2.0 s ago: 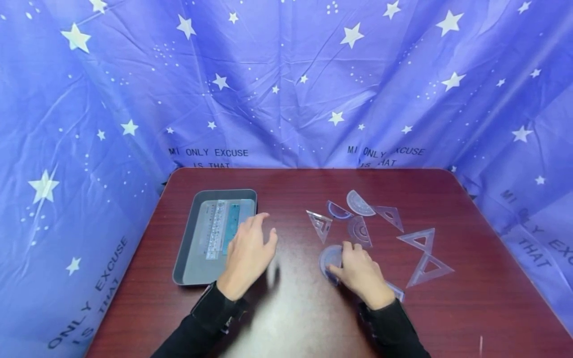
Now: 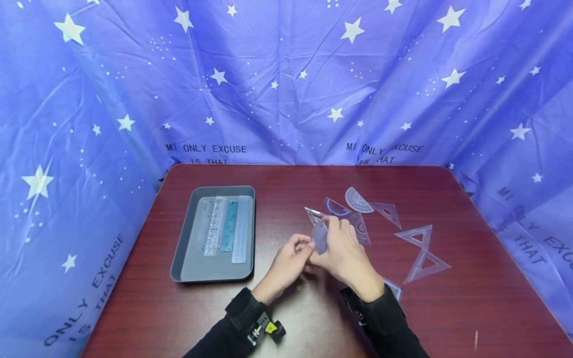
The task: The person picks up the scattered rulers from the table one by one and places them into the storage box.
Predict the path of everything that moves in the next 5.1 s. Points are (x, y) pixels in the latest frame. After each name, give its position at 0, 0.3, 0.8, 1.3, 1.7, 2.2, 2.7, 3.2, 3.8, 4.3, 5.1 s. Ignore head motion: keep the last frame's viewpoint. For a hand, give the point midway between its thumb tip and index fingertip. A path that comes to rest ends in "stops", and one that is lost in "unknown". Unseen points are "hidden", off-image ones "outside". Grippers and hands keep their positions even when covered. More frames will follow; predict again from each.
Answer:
clear bluish protractor: (321, 237) (318, 235) (314, 234) (295, 235) (249, 221) (210, 213) (209, 212) hidden hidden hidden (206, 219)
left hand: (319, 244) (316, 241) (311, 240) (286, 230) (242, 213) (208, 206) (206, 209) (208, 207) (219, 206) (248, 207) (296, 239)
right hand: (323, 238) (320, 237) (317, 236) (316, 241) (332, 246) (342, 251) (344, 257) (347, 257) (354, 248) (362, 233) (362, 228)

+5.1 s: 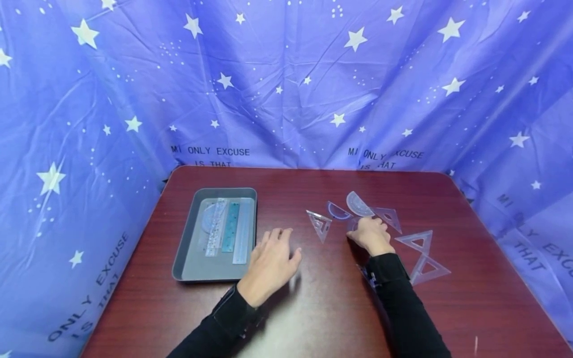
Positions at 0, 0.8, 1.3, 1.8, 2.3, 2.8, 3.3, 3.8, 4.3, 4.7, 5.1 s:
clear protractor with cutouts: (354, 229) (349, 228) (324, 234) (316, 239) (314, 237) (284, 231) (240, 222) (228, 219) (227, 215) stops
left hand: (298, 240) (306, 245) (311, 236) (313, 241) (309, 240) (277, 227) (236, 213) (223, 217) (224, 207) (221, 212) (225, 207)
right hand: (363, 231) (355, 232) (327, 240) (317, 248) (317, 243) (322, 248) (341, 254) (347, 254) stops

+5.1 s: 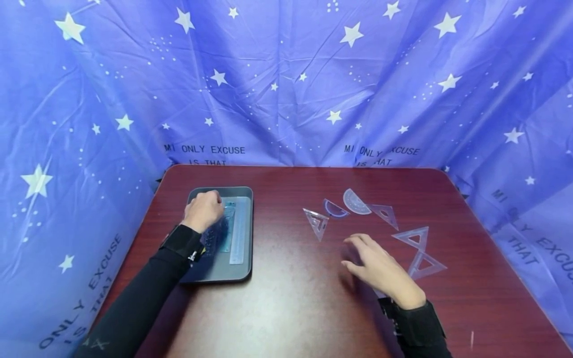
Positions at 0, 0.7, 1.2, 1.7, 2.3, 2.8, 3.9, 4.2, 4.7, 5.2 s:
blue-edged protractor: (335, 210) (335, 210) (335, 210) (330, 207) (330, 206) (333, 208) (303, 233) (301, 234) (286, 227) (243, 218)
left hand: (220, 207) (260, 211) (280, 229) (285, 234) (289, 237) (291, 238) (300, 232) (298, 232) (281, 221) (243, 205)
right hand: (348, 253) (347, 242) (342, 214) (338, 212) (337, 212) (341, 215) (305, 236) (304, 237) (303, 238) (321, 245)

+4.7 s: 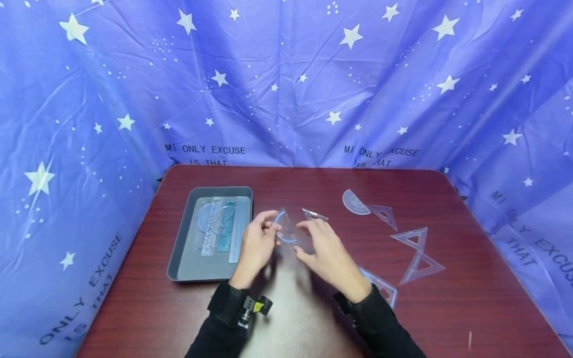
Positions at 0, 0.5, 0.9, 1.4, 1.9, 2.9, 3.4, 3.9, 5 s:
blue-edged protractor: (285, 227) (243, 217) (236, 218) (240, 219) (240, 222) stops
frosted white protractor: (355, 204) (355, 204) (355, 204) (355, 204) (355, 204) (355, 204) (355, 204) (350, 198) (343, 197)
left hand: (280, 221) (242, 205) (234, 205) (240, 210) (240, 208) (274, 218) (286, 238) (292, 245) (294, 249)
right hand: (302, 238) (320, 245) (338, 247) (343, 253) (343, 251) (340, 246) (346, 224) (354, 200) (346, 201)

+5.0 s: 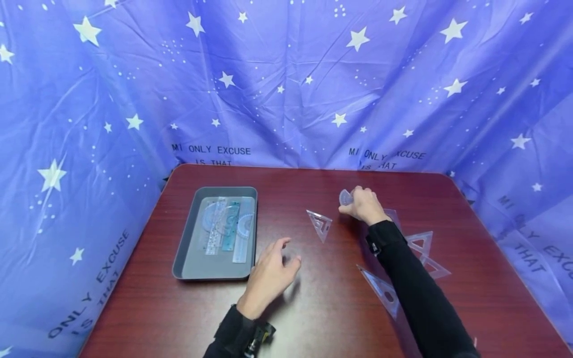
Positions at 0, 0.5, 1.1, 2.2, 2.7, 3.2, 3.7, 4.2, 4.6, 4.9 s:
frosted white protractor: (347, 199) (320, 216) (305, 234) (294, 229) (242, 223) (216, 236) (211, 237) stops
left hand: (299, 249) (302, 237) (304, 237) (288, 221) (242, 209) (216, 224) (207, 227) (215, 227) (238, 209) (260, 215)
right hand: (351, 203) (327, 221) (308, 237) (314, 246) (343, 251) (350, 257) (354, 258) (354, 258) (368, 256) (381, 269)

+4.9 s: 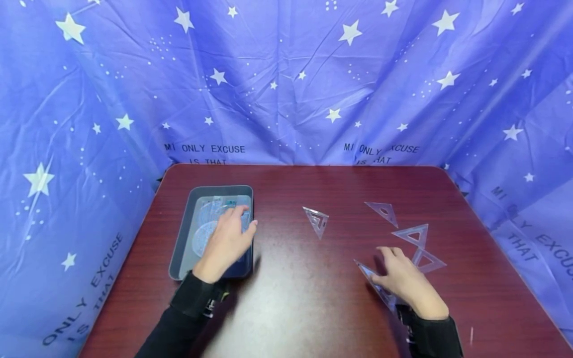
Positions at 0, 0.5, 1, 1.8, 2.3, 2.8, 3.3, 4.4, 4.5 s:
long bluish set square: (381, 287) (375, 279) (372, 273) (347, 251) (324, 243) (314, 242) (308, 243) (232, 228) (233, 229)
left hand: (255, 214) (275, 224) (291, 235) (313, 250) (325, 253) (318, 253) (308, 244) (231, 225) (231, 228)
right hand: (378, 264) (379, 277) (378, 277) (351, 252) (322, 244) (316, 243) (311, 237) (354, 255) (355, 256)

